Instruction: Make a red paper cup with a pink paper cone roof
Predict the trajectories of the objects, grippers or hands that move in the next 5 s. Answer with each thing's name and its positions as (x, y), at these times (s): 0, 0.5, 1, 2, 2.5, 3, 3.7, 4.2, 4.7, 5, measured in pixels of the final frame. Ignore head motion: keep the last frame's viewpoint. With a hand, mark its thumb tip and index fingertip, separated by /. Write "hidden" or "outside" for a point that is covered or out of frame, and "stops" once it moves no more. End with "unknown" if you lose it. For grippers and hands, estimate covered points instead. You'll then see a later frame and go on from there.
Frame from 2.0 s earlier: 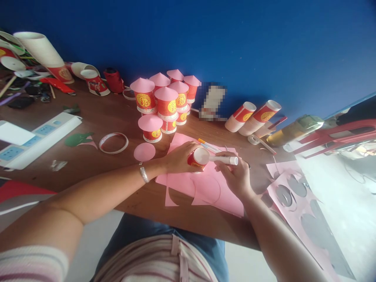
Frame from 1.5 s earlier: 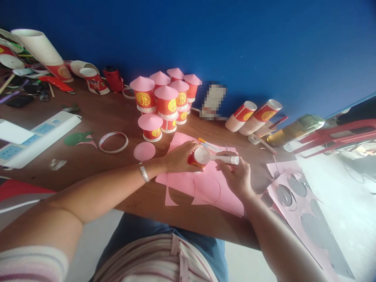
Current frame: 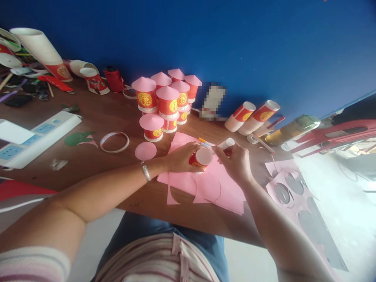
white glue tube: (224, 146) (221, 142) (220, 139) (209, 137) (207, 142) (202, 140) (207, 147) (203, 147) (214, 150) (207, 154)
left hand: (205, 170)/(208, 154) (204, 170)/(207, 154) (204, 170)/(207, 152) (204, 170)/(203, 159) (203, 169)/(206, 158) (203, 168)/(207, 158) (202, 169)/(205, 161) (201, 169)/(204, 162) (204, 169)/(205, 163) (203, 168)/(205, 165)
right hand: (211, 145)/(217, 153) (209, 143)/(217, 152) (210, 141)/(217, 149) (199, 140)/(208, 145) (199, 145)/(204, 149) (195, 143)/(201, 148) (200, 151)/(204, 151) (197, 152)/(204, 154) (205, 154)/(208, 154) (202, 156)/(204, 158)

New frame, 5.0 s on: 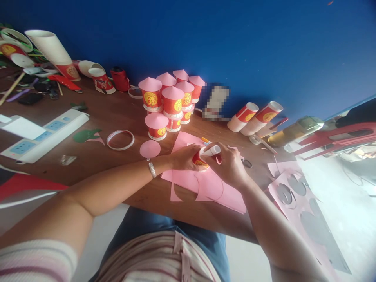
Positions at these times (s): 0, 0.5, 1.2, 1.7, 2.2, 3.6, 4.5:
white glue tube: (210, 153) (220, 151) (219, 158) (228, 158) (228, 162) (222, 150) (222, 152)
left hand: (206, 167)/(208, 164) (206, 168)/(209, 162) (206, 168)/(208, 163) (207, 169)/(211, 159) (207, 168)/(206, 163) (216, 153)/(211, 148) (216, 156)/(212, 150)
right hand: (205, 154)/(207, 156) (210, 154)/(211, 154) (210, 159)/(211, 159) (217, 159)/(218, 157) (218, 163)/(220, 162) (238, 150)/(237, 151) (235, 153)/(230, 156)

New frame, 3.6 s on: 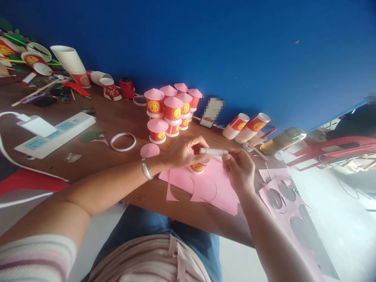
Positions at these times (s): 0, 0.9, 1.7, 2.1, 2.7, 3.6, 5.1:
white glue tube: (214, 152) (218, 157) (241, 150) (237, 143) (218, 148) (218, 152) (217, 151)
pink paper cone roof: (149, 150) (149, 150) (149, 150) (149, 150) (149, 150) (149, 150) (149, 158)
left hand: (208, 154)/(204, 150) (209, 158)/(205, 152) (217, 150)/(207, 146) (187, 150)/(189, 146) (200, 146)/(201, 144) (173, 148)/(177, 142) (149, 161)/(151, 150)
right hand: (227, 152)/(228, 154) (225, 154)/(221, 158) (225, 154)/(226, 150) (231, 148)/(229, 147) (215, 151)/(215, 152) (213, 157)/(212, 156) (215, 160)/(214, 159)

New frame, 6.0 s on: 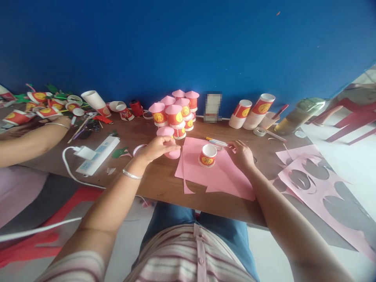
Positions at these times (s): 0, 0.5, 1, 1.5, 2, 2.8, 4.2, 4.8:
pink paper cone roof: (172, 152) (214, 146) (212, 146) (209, 149) stops
left hand: (182, 148)/(173, 150) (230, 132)/(208, 142) (211, 145)/(201, 146) (207, 147)/(196, 151) (207, 148)/(198, 152) (208, 146)/(200, 152) (208, 142)/(202, 150) (209, 141)/(204, 148)
right hand: (227, 146)/(226, 147) (226, 148)/(224, 153) (221, 147)/(226, 156) (216, 149)/(224, 158) (215, 151)/(221, 160) stops

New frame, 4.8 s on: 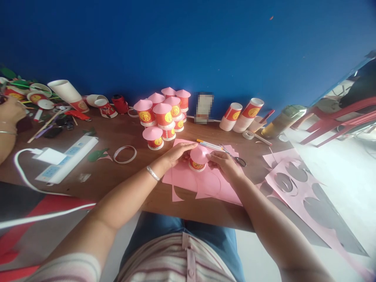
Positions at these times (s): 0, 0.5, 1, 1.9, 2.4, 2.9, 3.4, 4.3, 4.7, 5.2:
left hand: (200, 144)/(195, 151) (208, 148)/(201, 149) (204, 144)/(198, 149) (203, 147)/(202, 149) (203, 148)/(202, 151) (202, 154)/(203, 142) (200, 160)/(205, 149) (199, 144)/(198, 141) (197, 144)/(199, 145) (202, 144)/(202, 145)
right hand: (206, 155)/(211, 164) (206, 154)/(211, 164) (206, 154)/(212, 164) (209, 147)/(211, 160) (206, 150)/(211, 159) (204, 156)/(204, 144) (201, 159)/(199, 148) stops

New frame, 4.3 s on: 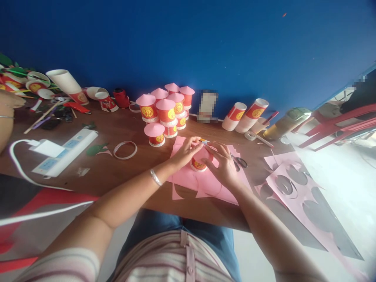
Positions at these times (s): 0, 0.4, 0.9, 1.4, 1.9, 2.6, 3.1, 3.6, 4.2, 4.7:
left hand: (202, 143)/(200, 140) (200, 142)/(201, 144) (205, 143)/(204, 144) (198, 147)/(198, 149) (198, 149)/(200, 150) (200, 150)/(199, 147) (199, 148)/(198, 146) (203, 158)/(204, 138) (204, 159)/(205, 147) (205, 159)/(207, 144)
right hand: (202, 158)/(201, 147) (202, 158)/(201, 148) (202, 158)/(200, 147) (203, 158)/(201, 148) (202, 157)/(201, 148) (213, 150)/(211, 142) (213, 149)/(212, 141) (205, 158)/(210, 139) (204, 158)/(208, 141) (209, 155)/(213, 140)

